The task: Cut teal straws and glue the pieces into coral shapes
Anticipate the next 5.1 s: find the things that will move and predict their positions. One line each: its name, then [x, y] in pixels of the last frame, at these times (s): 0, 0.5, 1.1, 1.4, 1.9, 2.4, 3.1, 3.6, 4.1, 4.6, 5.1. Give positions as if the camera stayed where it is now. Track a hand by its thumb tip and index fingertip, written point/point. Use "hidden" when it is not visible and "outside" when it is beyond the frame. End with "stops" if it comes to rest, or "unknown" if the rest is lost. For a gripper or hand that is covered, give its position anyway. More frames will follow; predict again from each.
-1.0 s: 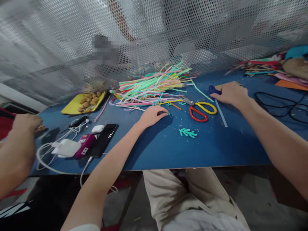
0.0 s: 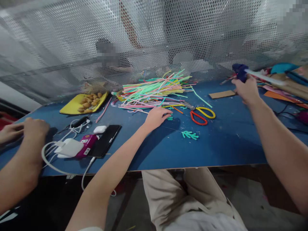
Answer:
blue hot glue gun: [215, 97] [215, 92] [204, 108] [200, 111] [201, 109] [200, 111] [201, 112] [209, 105] [207, 110] [206, 114] [206, 114]
short teal straw piece: hidden hidden [186, 119] [186, 119] [185, 118] [186, 118] [186, 119] [182, 114] [180, 115] stops
left hand: [170, 115]/[172, 114] [176, 118]/[176, 114] [183, 120]/[183, 121] [184, 120]/[183, 121] [182, 116]/[181, 116] [186, 119]/[184, 120] [187, 118]/[185, 121] [182, 115]/[181, 116] [179, 118]/[177, 118] [178, 120]/[176, 121] [178, 120]/[177, 121]

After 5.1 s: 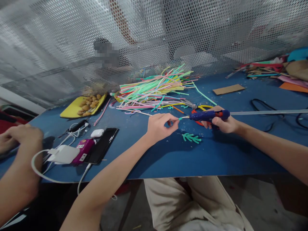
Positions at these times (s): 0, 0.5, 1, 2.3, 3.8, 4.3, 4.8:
blue hot glue gun: [209, 116] [209, 116] [208, 117] [220, 99] stops
short teal straw piece: [180, 119] [180, 119] [181, 118] [188, 117] [188, 130] [187, 134] hidden
left hand: [177, 122]/[177, 123] [178, 122]/[176, 123] [178, 120]/[176, 122] [187, 121]/[186, 120] [179, 132]/[180, 134] stops
right hand: [211, 121]/[206, 127] [211, 121]/[208, 128] [206, 124]/[207, 126] [189, 120]/[188, 118] [194, 130]/[190, 132] [190, 134]/[189, 135] [189, 134]/[189, 135]

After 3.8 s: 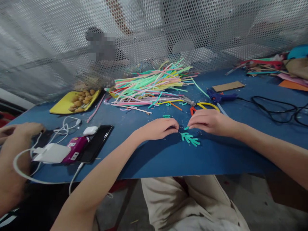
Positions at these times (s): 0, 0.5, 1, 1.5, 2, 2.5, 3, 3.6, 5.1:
teal branching coral shape: [190, 139] [190, 138] [190, 138] [187, 133] [186, 129] [188, 124] [187, 121] [184, 121] [185, 120]
left hand: [177, 131]/[178, 133] [176, 131]/[178, 133] [175, 130]/[177, 132] [177, 130]/[176, 130] [175, 126]/[176, 128] [175, 124]/[177, 126] [175, 122]/[177, 123] [174, 122]/[176, 122] [180, 120]/[181, 125]
right hand: [192, 129]/[188, 130] [189, 133]/[188, 133] [187, 133]/[187, 134] [189, 131]/[189, 133] [189, 128]/[192, 129] [190, 126]/[193, 128] [191, 124]/[194, 125] [189, 120]/[190, 120] [187, 124]/[190, 126]

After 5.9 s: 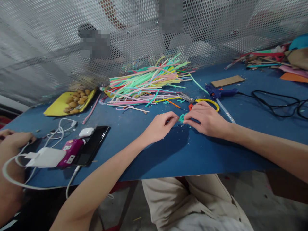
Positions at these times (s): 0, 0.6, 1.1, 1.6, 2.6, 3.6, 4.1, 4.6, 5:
teal branching coral shape: [183, 118] [184, 118] [186, 120] [187, 122] [189, 110] [184, 115] [184, 115] [186, 112] [189, 111]
left hand: [178, 119]/[178, 123] [176, 118]/[176, 122] [176, 120]/[176, 118] [184, 134]/[180, 117] [181, 116]/[178, 118] [184, 118]/[182, 122] [183, 117]/[180, 121] [183, 120]/[180, 124] [171, 117]/[176, 108]
right hand: [185, 122]/[187, 122] [187, 125]/[191, 117] [188, 124]/[188, 122] [188, 125]/[192, 126] [190, 114]/[191, 116] [186, 119]/[185, 120] [187, 120]/[184, 120] [189, 116]/[188, 116] [189, 114]/[190, 120]

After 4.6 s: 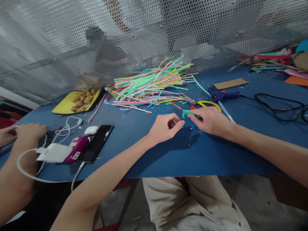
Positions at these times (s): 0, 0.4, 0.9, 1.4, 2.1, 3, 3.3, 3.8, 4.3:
teal branching coral shape: [188, 114] [190, 113] [189, 124] [191, 123] [195, 128] [187, 118] [189, 115] [190, 106] [191, 106]
left hand: [184, 122]/[182, 125] [173, 118]/[177, 110] [177, 122]/[180, 121] [179, 125]/[181, 124] [179, 127]/[181, 127] [177, 120]/[178, 117] [177, 118]/[180, 117] [178, 116]/[182, 110] [180, 117]/[184, 110]
right hand: [190, 117]/[189, 117] [190, 116]/[191, 121] [186, 122]/[195, 129] [191, 115]/[199, 131] [196, 116]/[186, 115] [190, 119]/[189, 117] [189, 118]/[189, 112] stops

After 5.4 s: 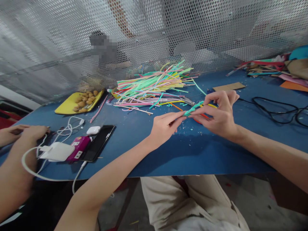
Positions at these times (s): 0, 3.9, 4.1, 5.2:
teal branching coral shape: [194, 108] [184, 132] stops
left hand: [183, 119]/[187, 115] [167, 117]/[168, 118] [172, 116]/[173, 116] [174, 130]/[174, 127]

